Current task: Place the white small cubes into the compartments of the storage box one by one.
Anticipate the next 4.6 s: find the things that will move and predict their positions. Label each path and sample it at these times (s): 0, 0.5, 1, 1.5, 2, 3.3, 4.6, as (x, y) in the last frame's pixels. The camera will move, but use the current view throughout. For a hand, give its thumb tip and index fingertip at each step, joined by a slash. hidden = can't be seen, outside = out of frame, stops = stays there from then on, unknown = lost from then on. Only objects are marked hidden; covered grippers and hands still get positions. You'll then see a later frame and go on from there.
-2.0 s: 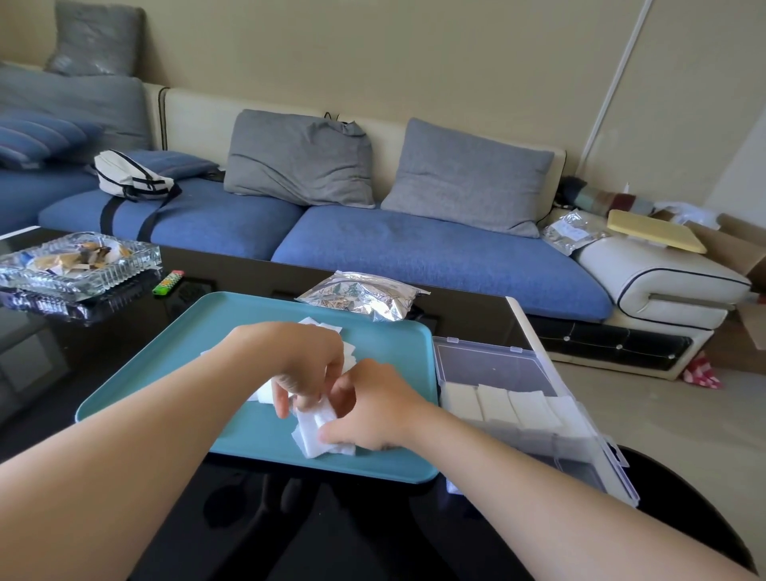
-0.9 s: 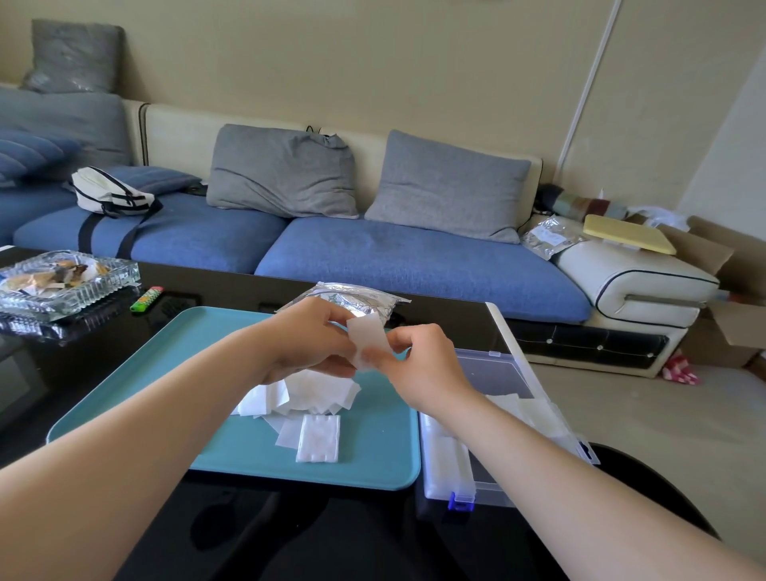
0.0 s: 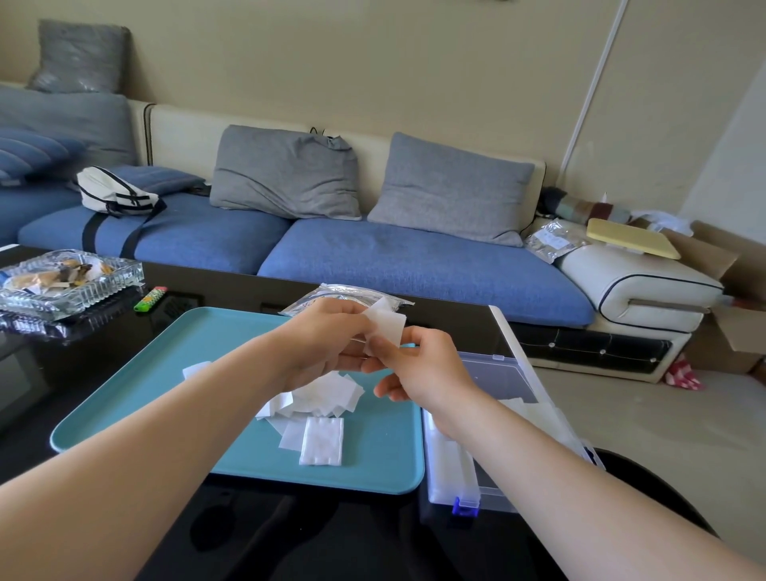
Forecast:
white cotton pad stack: (384, 323) (388, 317) (374, 329) (379, 334) (382, 333) (448, 374) (453, 468)
left hand: (372, 332)/(381, 335) (380, 319)/(383, 323) (355, 320)/(355, 319) (357, 331)/(375, 336) (373, 338)/(380, 336) (420, 388)/(415, 355) (370, 405)/(364, 406)
right hand: (372, 331)/(376, 346) (376, 328)/(398, 328) (386, 332)/(384, 343) (390, 325)/(387, 341) (387, 328)/(394, 323) (464, 379)/(451, 370) (455, 448)/(462, 435)

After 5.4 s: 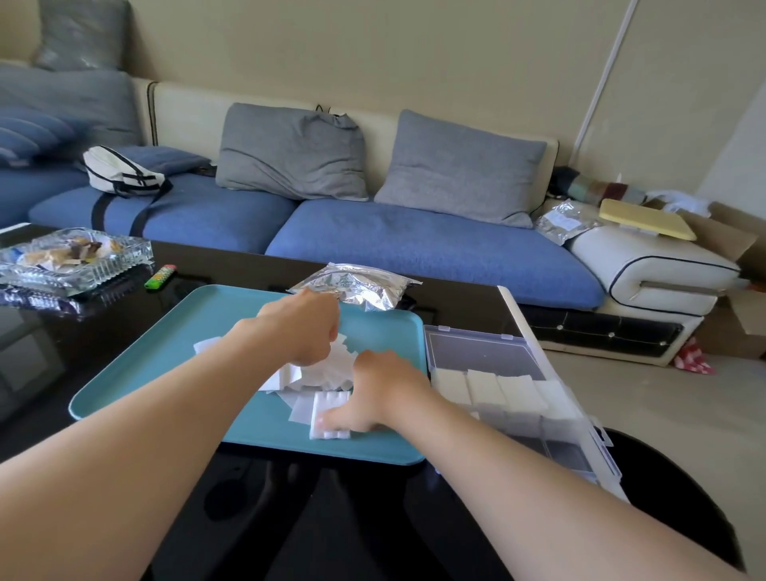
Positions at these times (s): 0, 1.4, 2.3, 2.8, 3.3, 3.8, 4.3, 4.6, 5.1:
ribbed white cotton pad stack: (330, 414) (371, 309) (368, 311) (373, 310) (381, 322) (383, 323) (390, 306) (391, 311) (393, 300)
left hand: (319, 338)/(334, 335) (362, 301)/(378, 297) (366, 284)/(382, 301) (372, 315)/(392, 315) (385, 321)/(398, 323) (391, 308)/(405, 326) (386, 275)/(409, 299) (391, 285)/(412, 311) (373, 297)/(396, 301)
right hand: (321, 418)/(360, 392) (417, 296)/(416, 317) (392, 302)/(399, 321) (356, 344)/(382, 282) (358, 346)/(380, 303) (358, 345)/(380, 301) (365, 326)/(390, 287) (365, 326)/(389, 292) (414, 286)/(414, 299)

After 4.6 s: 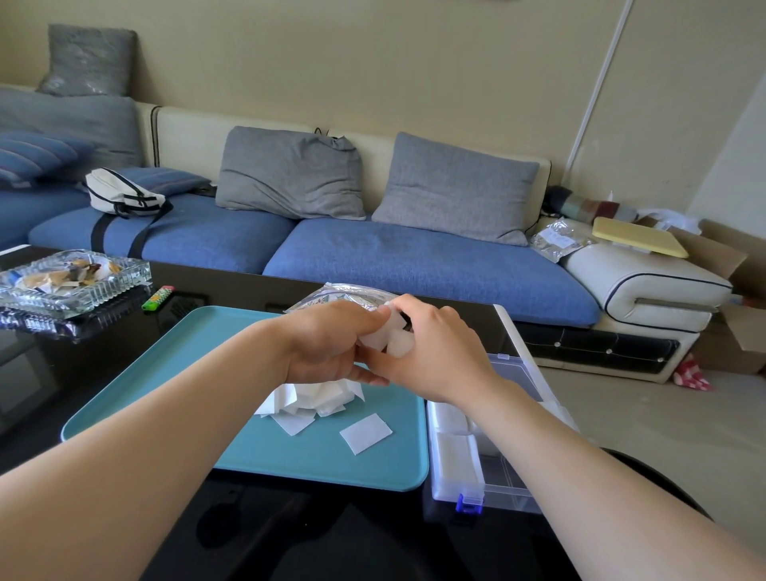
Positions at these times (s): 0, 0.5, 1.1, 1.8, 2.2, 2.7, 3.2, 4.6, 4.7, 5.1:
ribbed white cotton pad stack: (387, 333) (389, 323) (395, 312) (367, 320) (365, 320) (364, 329) (386, 338) (455, 370) (472, 400) (474, 441)
thin white cotton pad: (365, 432) (365, 432) (365, 432) (365, 432) (357, 444) (372, 356) (386, 340) hidden hidden hidden
left hand: (387, 308)/(407, 333) (369, 319)/(392, 323) (381, 315)/(407, 311) (356, 321)/(370, 316) (354, 322)/(365, 318) (364, 339)/(376, 341) (380, 333)/(397, 338) (421, 392)/(424, 378) (435, 421)/(435, 411) (445, 475)/(445, 411)
right hand: (361, 350)/(384, 315) (409, 309)/(409, 322) (403, 295)/(410, 297) (398, 377)/(403, 389) (356, 451)/(380, 413) (355, 375)/(363, 354) (390, 330)/(387, 326) (452, 358)/(440, 355) (461, 384)/(453, 383) (462, 433)/(466, 412)

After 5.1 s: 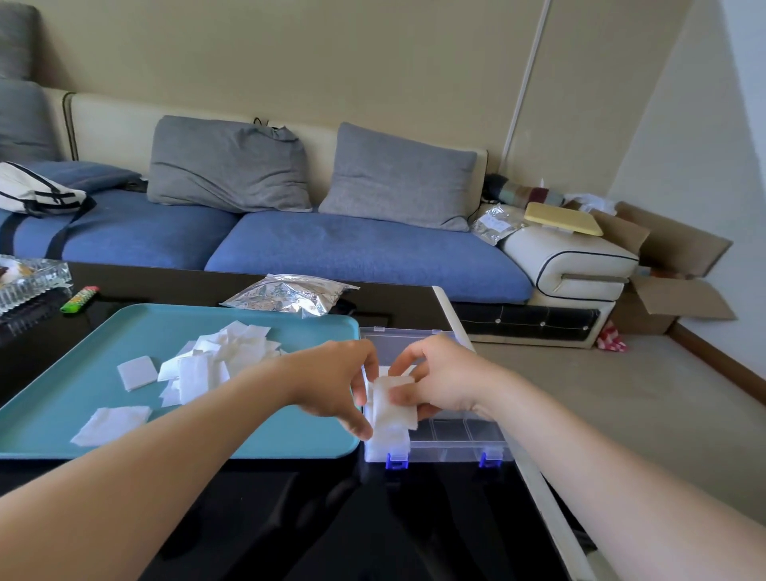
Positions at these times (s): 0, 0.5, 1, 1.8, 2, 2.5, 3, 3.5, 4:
ribbed white cotton pad stack: (394, 403) (384, 427) (383, 431) (377, 421) stops
white cotton pad bundle: hidden hidden hidden hidden hidden (287, 367) (317, 345) (304, 319) (305, 310)
left hand: (371, 437)/(372, 381) (366, 419)/(374, 414) (385, 434)/(379, 414) (250, 343)/(285, 341) (264, 361)/(273, 345) (259, 362)/(271, 349) (276, 344)/(280, 296) (311, 294)/(307, 311) (300, 285)/(327, 302)
right hand: (388, 399)/(392, 380) (373, 429)/(394, 396) (385, 434)/(404, 423) (339, 374)/(336, 380) (305, 370)/(314, 353) (300, 372)/(294, 361) (338, 331)/(318, 337) (328, 306)/(312, 302) (315, 301)/(321, 292)

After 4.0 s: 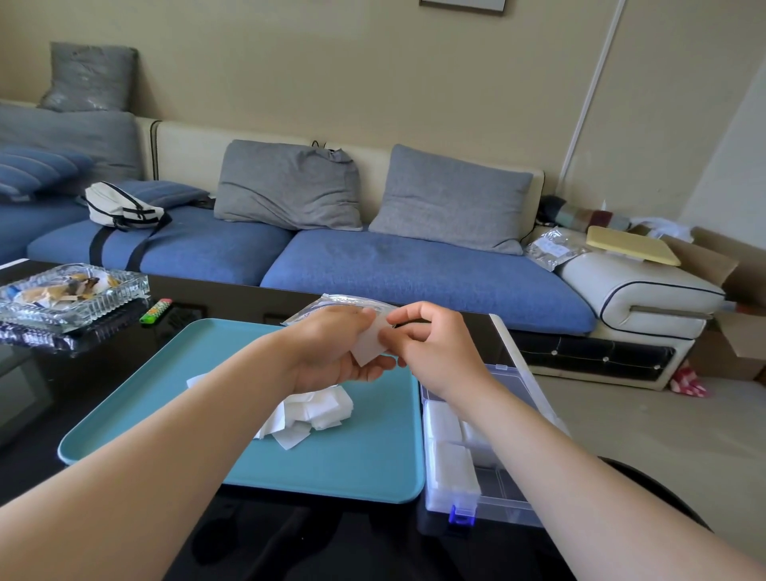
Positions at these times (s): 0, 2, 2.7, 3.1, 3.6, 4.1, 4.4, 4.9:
white cotton pad bundle: (372, 340) (314, 357) (333, 337) (357, 330) (367, 346) (375, 345) (380, 335) (381, 328)
white cotton pad: hidden (318, 397) (378, 319) (359, 328) hidden hidden hidden hidden
left hand: (368, 313)/(395, 333) (312, 350)/(313, 362) (328, 321)/(346, 334) (352, 309)/(380, 322) (363, 345)/(387, 342) (377, 335)/(396, 340) (378, 314)/(402, 328) (378, 324)/(404, 326)
right hand: (383, 331)/(389, 322) (332, 394)/(329, 403) (400, 312)/(397, 325) (376, 334)/(378, 340) (358, 371)/(369, 314) (353, 367)/(366, 319) (356, 361)/(376, 325) (358, 343)/(385, 322)

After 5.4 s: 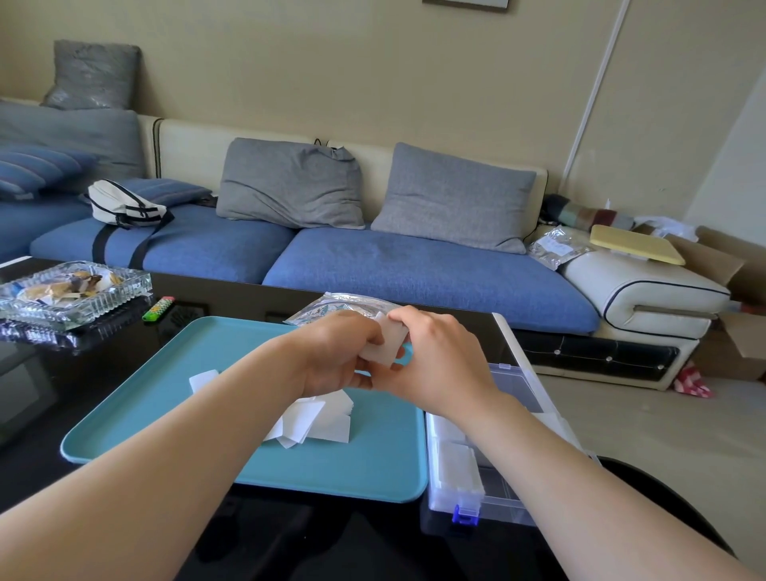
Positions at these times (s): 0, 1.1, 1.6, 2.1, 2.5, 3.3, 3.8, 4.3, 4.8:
white cotton pad bundle: (385, 341) (511, 466) (496, 492) stops
white square cotton pad: (333, 428) (333, 428) (333, 428) (333, 428) (333, 428) (318, 423) (363, 407) (364, 361) (369, 349)
left hand: (374, 347)/(396, 349) (445, 446)/(483, 458) (448, 458)/(472, 468) (451, 447)/(450, 455) (355, 381)/(380, 399) (297, 446)/(319, 401) (328, 402)/(325, 404) (347, 342)/(358, 348) (370, 341)/(378, 343)
right hand: (360, 366)/(385, 326) (523, 445)/(503, 442) (508, 480)/(503, 459) (501, 479)/(508, 474) (467, 419)/(461, 417) (307, 438)/(328, 401) (378, 391)/(383, 403) (368, 345)/(365, 354) (372, 337)/(377, 337)

